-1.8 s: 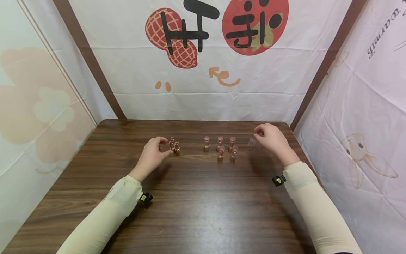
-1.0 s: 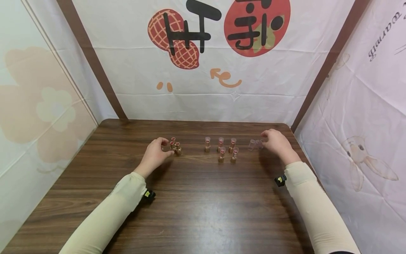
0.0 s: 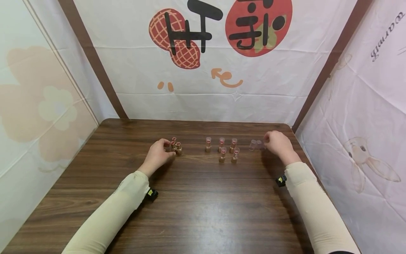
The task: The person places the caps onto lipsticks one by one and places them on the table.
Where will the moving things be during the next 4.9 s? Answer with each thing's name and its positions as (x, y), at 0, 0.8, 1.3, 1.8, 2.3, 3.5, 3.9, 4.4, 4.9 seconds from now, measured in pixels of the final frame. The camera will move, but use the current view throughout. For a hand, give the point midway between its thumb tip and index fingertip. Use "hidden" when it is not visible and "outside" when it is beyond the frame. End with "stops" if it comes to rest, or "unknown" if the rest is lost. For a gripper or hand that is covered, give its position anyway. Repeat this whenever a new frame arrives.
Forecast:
gold lipstick tube: (173, 148) (173, 147) (173, 147) (178, 146) (195, 150) (212, 152) stops
clear lipstick cap: (265, 142) (262, 134) (254, 132) (245, 131) (233, 130) (214, 142) (213, 143) (212, 145) (211, 146)
left hand: (164, 148) (165, 148) (165, 151) (173, 151) (187, 154) (203, 155) stops
right hand: (256, 141) (254, 132) (246, 129) (237, 128) (226, 127) (206, 137) (205, 139) (204, 142) (202, 143)

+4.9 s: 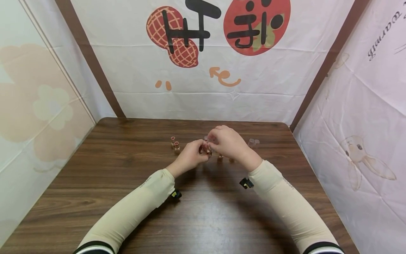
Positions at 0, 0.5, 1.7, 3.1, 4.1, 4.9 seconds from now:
left hand: (200, 153) (200, 153) (197, 155) (189, 151) (166, 146) (168, 148)
right hand: (200, 142) (201, 143) (212, 136) (225, 134) (240, 136) (246, 138)

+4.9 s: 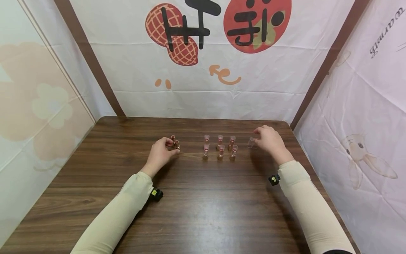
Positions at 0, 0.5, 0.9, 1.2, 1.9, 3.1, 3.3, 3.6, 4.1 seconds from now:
gold lipstick tube: (177, 146) (177, 146) (177, 146) (177, 146) (177, 146) (192, 148) (197, 152) (202, 154) (205, 157)
clear lipstick cap: (256, 141) (256, 140) (257, 139) (258, 138) (257, 134) (236, 133) (231, 133) (224, 135) (212, 141)
left hand: (168, 147) (168, 147) (169, 148) (169, 148) (170, 149) (185, 152) (189, 155) (193, 158) (196, 160)
right hand: (246, 136) (246, 137) (248, 140) (250, 138) (249, 133) (228, 132) (223, 133) (216, 135) (204, 141)

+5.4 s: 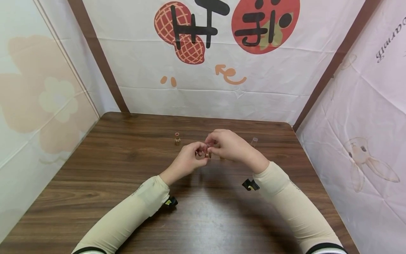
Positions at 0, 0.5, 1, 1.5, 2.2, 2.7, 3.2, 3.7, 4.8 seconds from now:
gold lipstick tube: (208, 155) (210, 157) (213, 161) (215, 163) stops
clear lipstick cap: (208, 149) (210, 153) (213, 156) (215, 157) stops
left hand: (200, 155) (202, 160) (205, 162) (206, 164) (206, 164) (200, 164) (193, 159) (187, 155) (167, 141)
right hand: (199, 147) (204, 142) (212, 139) (216, 138) (220, 136) (229, 132) (240, 131) (245, 136) (246, 139)

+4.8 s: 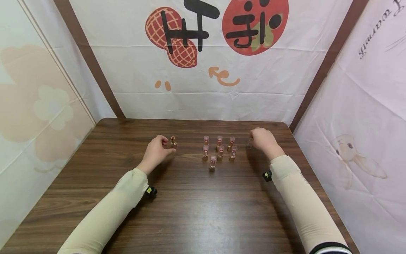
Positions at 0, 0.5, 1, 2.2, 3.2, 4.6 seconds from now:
gold lipstick tube: (173, 142) (173, 141) (174, 141) (183, 144) (201, 153) (204, 154)
clear lipstick cap: (251, 142) (250, 141) (250, 139) (239, 135) (222, 134) (204, 148)
left hand: (163, 145) (165, 143) (166, 144) (177, 149) (195, 157) (197, 159)
right hand: (242, 140) (242, 139) (242, 137) (232, 133) (215, 133) (196, 146)

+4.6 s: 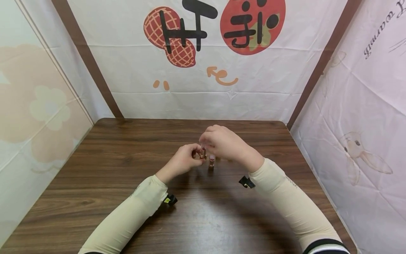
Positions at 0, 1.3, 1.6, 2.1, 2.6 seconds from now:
gold lipstick tube: (203, 153) (216, 162) (224, 164) (233, 167) (232, 167)
clear lipstick cap: (203, 147) (216, 158) (225, 160) (234, 162) (233, 163)
left hand: (196, 158) (209, 165) (217, 168) (224, 171) (224, 170)
right hand: (195, 145) (207, 139) (210, 136) (215, 136) (217, 136)

